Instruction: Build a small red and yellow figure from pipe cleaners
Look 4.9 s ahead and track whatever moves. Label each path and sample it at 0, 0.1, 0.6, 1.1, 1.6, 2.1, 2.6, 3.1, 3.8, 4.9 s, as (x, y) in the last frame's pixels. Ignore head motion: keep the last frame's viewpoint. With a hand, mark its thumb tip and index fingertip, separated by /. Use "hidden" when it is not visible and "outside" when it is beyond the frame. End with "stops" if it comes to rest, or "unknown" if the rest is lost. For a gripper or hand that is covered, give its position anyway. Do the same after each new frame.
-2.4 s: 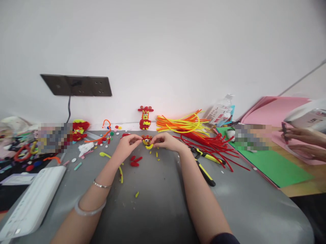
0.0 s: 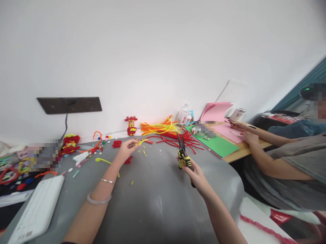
yellow and black pliers: (184, 159) (184, 157) (163, 173) (160, 173) (160, 173) (165, 168) (176, 156) stops
folded yellow pipe cleaner piece: (140, 142) (141, 144) (144, 143) (147, 147) (148, 147) (145, 145) (139, 153) stops
short yellow pipe cleaner piece: hidden hidden hidden hidden hidden hidden (160, 162) (158, 162) (131, 142) (131, 140)
left hand: (141, 145)/(139, 144) (142, 146)/(140, 145) (145, 145)/(143, 147) (149, 148)/(146, 151) (149, 149)/(145, 152) (146, 148)/(144, 148) (139, 152)/(137, 153) (134, 146)/(134, 148) (131, 141)/(130, 142) (132, 137)/(131, 141)
right hand: (180, 165)/(179, 159) (181, 162)/(180, 157) (160, 178)/(158, 177) (157, 178)/(157, 179) (155, 177)/(157, 177) (163, 170)/(159, 171) (175, 161)/(175, 151) (158, 161)/(157, 163) (131, 141)/(131, 141) (133, 138)/(133, 140)

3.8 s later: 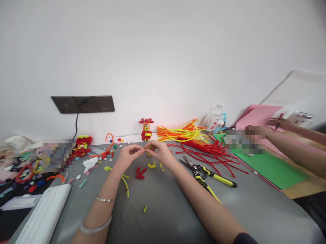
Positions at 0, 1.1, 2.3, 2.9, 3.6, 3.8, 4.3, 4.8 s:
short yellow pipe cleaner piece: (145, 149) (145, 147) (146, 149) (145, 148) (148, 155) (149, 157) (148, 153) (147, 149)
left hand: (145, 151)/(144, 151) (146, 146)/(146, 150) (144, 148)/(146, 150) (143, 147)/(144, 148) (148, 153)/(148, 158) (150, 158)/(148, 162) (150, 154)/(147, 158) (148, 148)/(145, 151)
right hand: (145, 150)/(145, 150) (148, 147)/(148, 150) (149, 148)/(148, 149) (147, 148)/(148, 149) (150, 153)/(150, 154) (150, 154)/(150, 157) (150, 151)/(150, 153) (149, 148)/(149, 150)

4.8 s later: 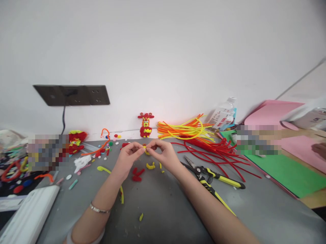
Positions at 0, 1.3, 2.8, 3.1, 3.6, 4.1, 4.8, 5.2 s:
short yellow pipe cleaner piece: (145, 148) (144, 146) (148, 153) (148, 152) (149, 153) (147, 153) stops
left hand: (146, 148)/(143, 151) (143, 147)/(142, 149) (149, 152)/(145, 158) (146, 151)/(146, 158) (150, 155)/(149, 157) (148, 153)/(146, 157) stops

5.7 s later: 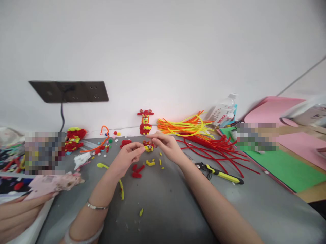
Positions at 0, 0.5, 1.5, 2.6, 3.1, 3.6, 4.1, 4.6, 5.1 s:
red lighter: hidden (163, 142) (158, 139) (157, 143) (156, 144) (155, 145) (155, 145) (155, 145) (159, 138)
right hand: (154, 138)/(147, 137) (162, 144)/(163, 144) (158, 134)/(158, 146) (156, 138)/(164, 148) (153, 142)/(164, 149) (154, 142)/(164, 149) (153, 143)/(164, 149) (153, 143)/(165, 149) (149, 142)/(152, 145)

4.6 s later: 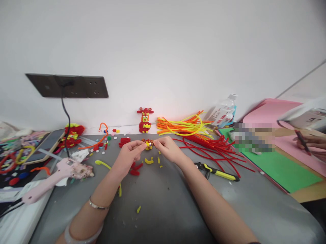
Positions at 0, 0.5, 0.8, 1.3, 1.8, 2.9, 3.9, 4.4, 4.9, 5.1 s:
red lighter: (154, 143) (158, 136) (156, 138) (157, 138) (158, 139) (158, 140) (154, 143) stops
right hand: (152, 141)/(163, 148) (148, 140)/(151, 143) (144, 142)/(146, 144) (146, 143)/(149, 144) (145, 143)/(149, 146) (146, 146)/(149, 148) (152, 139)/(160, 149) (150, 141)/(160, 150) (150, 141)/(159, 151) (149, 140)/(156, 148)

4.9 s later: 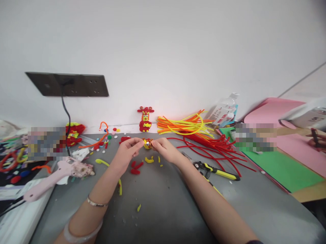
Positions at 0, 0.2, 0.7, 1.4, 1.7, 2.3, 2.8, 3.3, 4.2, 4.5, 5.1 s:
folded yellow pipe cleaner piece: (149, 160) (149, 160) (149, 160) (149, 160) (149, 160) (149, 160) (149, 160) (149, 160) (150, 161) (151, 152) (143, 141)
short yellow pipe cleaner piece: (145, 141) (144, 140) (145, 140) (146, 145) (144, 143) (145, 142) (144, 142) (145, 145) (150, 154) (152, 157) (152, 157)
red lighter: (152, 142) (153, 140) (156, 138) (157, 140) (155, 140) (153, 142) (152, 142) (159, 137) (168, 130) (168, 128) (157, 132)
left hand: (146, 141)/(144, 145) (144, 140)/(142, 144) (145, 141)/(144, 144) (147, 145)/(146, 149) (144, 142)/(142, 145) (145, 141)/(143, 145) (145, 141)/(143, 144) (147, 145)/(144, 149) (151, 163)/(151, 160) (151, 154)/(151, 154) (146, 143)/(146, 137)
right hand: (150, 140)/(160, 150) (150, 139)/(157, 147) (145, 141)/(148, 144) (147, 145)/(150, 148) (154, 134)/(154, 146) (150, 142)/(159, 150) (151, 140)/(158, 149) (164, 128)/(167, 135) (165, 132)/(169, 135) (164, 129)/(167, 133) (156, 132)/(154, 138)

